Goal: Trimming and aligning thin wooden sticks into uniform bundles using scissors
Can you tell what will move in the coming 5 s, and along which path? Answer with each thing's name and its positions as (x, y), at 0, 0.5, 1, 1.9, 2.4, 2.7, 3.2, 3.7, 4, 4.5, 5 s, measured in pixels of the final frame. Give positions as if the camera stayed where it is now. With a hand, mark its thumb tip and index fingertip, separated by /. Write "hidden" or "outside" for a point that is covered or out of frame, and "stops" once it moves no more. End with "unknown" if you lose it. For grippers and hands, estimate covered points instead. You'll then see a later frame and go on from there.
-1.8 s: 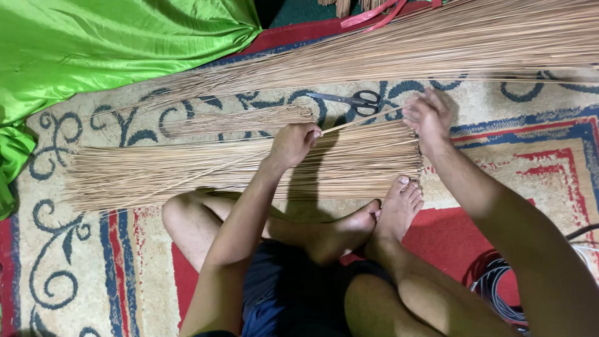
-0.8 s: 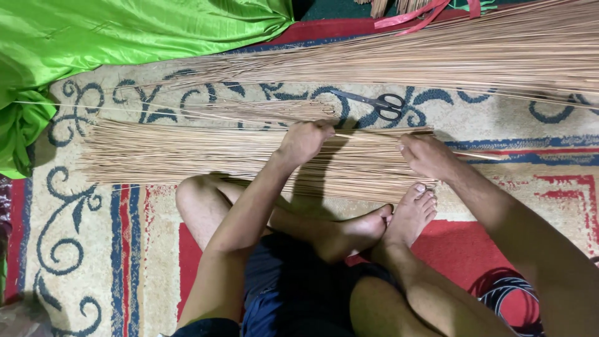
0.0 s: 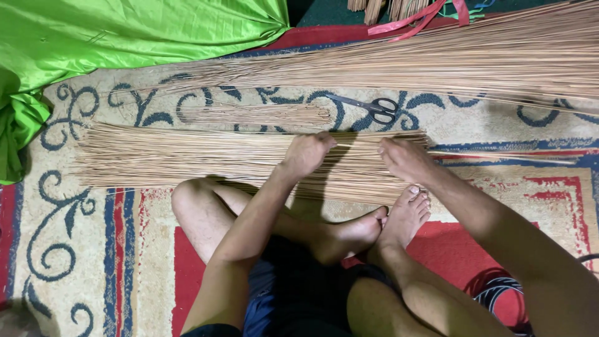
black-handled scissors: (369, 107) (369, 107) (369, 107) (369, 107) (369, 107) (366, 107) (370, 113) (331, 104) (315, 115) (310, 118) (308, 118)
thin wooden stick: (374, 146) (386, 151) (438, 163) (420, 164) (419, 173) (400, 170) (389, 165) (396, 172) stops
left hand: (329, 151)/(328, 150) (316, 155)/(316, 152) (322, 154)/(324, 151) (275, 141)/(276, 139) (294, 134)/(294, 123) (295, 137)/(296, 128) (295, 133)/(295, 127) (298, 130)/(296, 118) (302, 131)/(302, 123) stops
right hand: (386, 156)/(379, 153) (396, 158)/(394, 156) (384, 161)/(379, 159) (357, 156)/(353, 158) (332, 155)/(330, 158) (366, 120)/(366, 120) (374, 124)/(382, 120) (340, 126)/(348, 110) (323, 128)/(340, 112) (323, 120)/(329, 107) (326, 119)/(330, 106)

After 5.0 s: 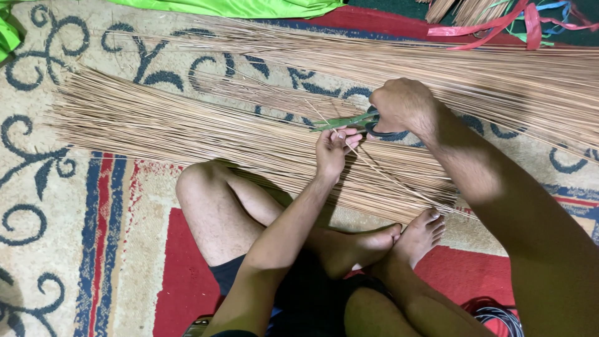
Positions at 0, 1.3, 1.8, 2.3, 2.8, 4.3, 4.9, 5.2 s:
black-handled scissors: (354, 121) (399, 110) (394, 108) stops
thin wooden stick: (435, 203) (440, 196) (454, 187) (487, 205) (481, 193) (385, 167) hidden hidden
left hand: (340, 133)/(343, 127) (337, 134)/(338, 126) (291, 118)/(288, 110) (362, 172)/(371, 166) (329, 158)/(329, 156) (336, 167)/(342, 166) (343, 165)/(344, 157) (353, 180)/(358, 156)
right hand: (379, 131)/(384, 115) (420, 122)/(423, 114) (387, 162)/(382, 165) (383, 176)/(370, 170) (415, 178)/(408, 171) (413, 181)/(409, 181) (422, 178)/(424, 168) (468, 175)/(475, 164)

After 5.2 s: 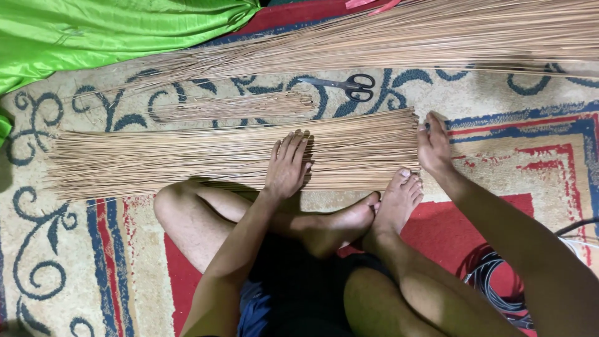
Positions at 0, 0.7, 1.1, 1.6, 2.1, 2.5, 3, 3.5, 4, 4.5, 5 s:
left hand: (311, 164)/(307, 139) (291, 153)/(293, 137) (293, 199)/(298, 143) (293, 201)/(294, 153) (241, 242)/(230, 204) (170, 202)/(153, 161) (274, 118)/(266, 100) (276, 124)/(266, 110) (280, 171)/(276, 150) (268, 188)/(273, 139) (270, 176)/(260, 127)
right hand: (420, 127)/(426, 115) (395, 148)/(416, 128) (368, 196)/(363, 138) (372, 185)/(366, 130) (373, 190)/(378, 136) (257, 131)/(289, 100) (322, 153)/(332, 139) (320, 148)/(336, 120) (310, 184)/(315, 136) (302, 183)/(311, 137) (307, 174)/(316, 136)

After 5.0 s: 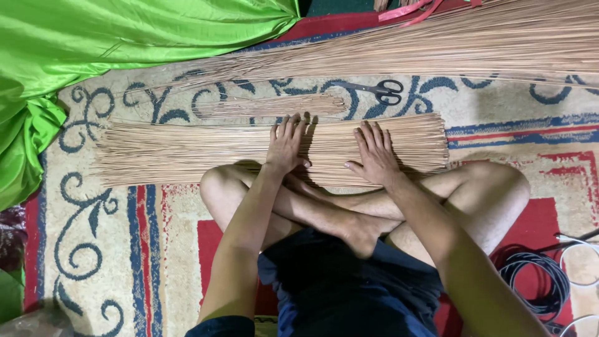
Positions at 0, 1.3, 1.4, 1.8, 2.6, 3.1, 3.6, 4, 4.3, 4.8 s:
thin wooden stick: hidden hidden hidden hidden hidden hidden (337, 128) (342, 139) (344, 143) (359, 147)
left hand: (309, 167)/(304, 120) (397, 215)/(393, 210) (369, 188)/(367, 177) (305, 128)/(304, 122) (299, 60)/(300, 57) (303, 61)/(301, 58) (307, 145)/(309, 142) (338, 151)/(337, 148) (298, 145)/(299, 142) (308, 151)/(312, 144)
right hand: (345, 165)/(355, 130) (401, 205)/(408, 207) (389, 200)/(394, 197) (358, 126)/(361, 123) (337, 83)/(339, 81) (345, 85)/(348, 72) (367, 138)/(366, 134) (348, 149)/(350, 148) (384, 147)/(385, 142) (380, 153)/(380, 148)

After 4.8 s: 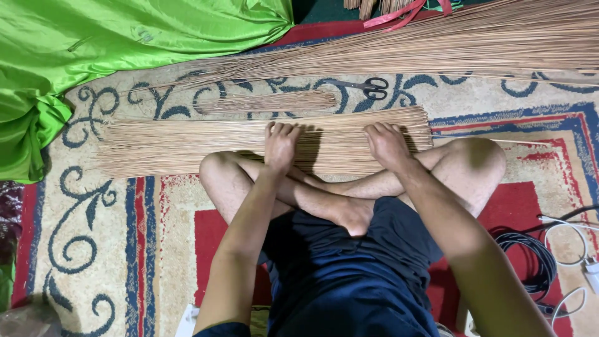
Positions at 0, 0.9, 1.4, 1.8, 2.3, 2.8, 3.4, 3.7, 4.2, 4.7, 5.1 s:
thin wooden stick: (346, 131) hidden hidden hidden hidden (347, 115) (335, 113) (336, 113) (334, 121) (329, 123) (324, 122)
left hand: (298, 136)/(302, 130) (275, 141)/(279, 133) (315, 121)/(317, 115) (331, 126)/(334, 124) (328, 132)/(333, 128) (317, 123)/(317, 124) (318, 117)/(317, 120) (322, 118)/(320, 120) (316, 126)/(317, 127) stops
right hand: (366, 136)/(365, 132) (363, 134)/(362, 130) (417, 127)/(413, 125) (421, 125)/(421, 125) (425, 125)/(423, 127) (427, 108)/(426, 102) (423, 102)/(437, 97) (427, 104)/(433, 101) (421, 106)/(431, 102) (419, 107)/(430, 103) (421, 104)/(438, 98)

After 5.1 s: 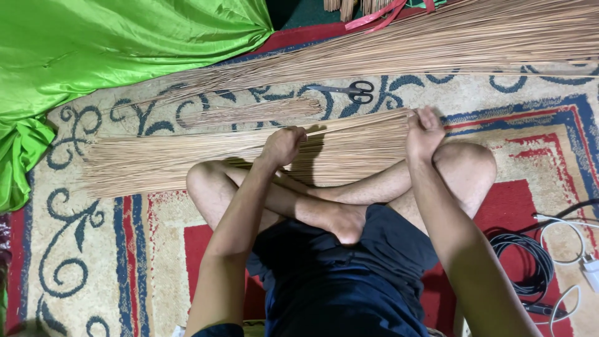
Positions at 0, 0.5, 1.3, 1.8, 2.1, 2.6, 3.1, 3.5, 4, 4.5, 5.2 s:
black-handled scissors: (348, 91) (348, 91) (348, 91) (348, 91) (348, 91) (348, 91) (348, 91) (348, 91) (348, 91) (354, 89) (332, 93)
thin wooden stick: (311, 134) (334, 141) (346, 140) (353, 138) (387, 136) (424, 134) (433, 140) (428, 139) (421, 141) (421, 126) (396, 138)
left hand: (300, 139)/(302, 140) (316, 146)/(320, 146) (295, 150)/(297, 144) (307, 150)/(306, 145) (305, 149)/(305, 144) (299, 148)/(299, 144) (324, 147)/(325, 145) (322, 151)/(321, 150) (295, 129)/(294, 121) (295, 127)/(294, 120) (301, 121)/(299, 112)
right hand: (408, 111)/(426, 104) (351, 143)/(344, 140) (372, 141)/(369, 139) (362, 143)/(358, 140) (366, 144)/(363, 139) (374, 140)/(374, 138) (336, 146)/(335, 146) (341, 142)/(341, 142) (340, 136)/(340, 142) (366, 98)/(369, 87) (344, 111)/(352, 98)

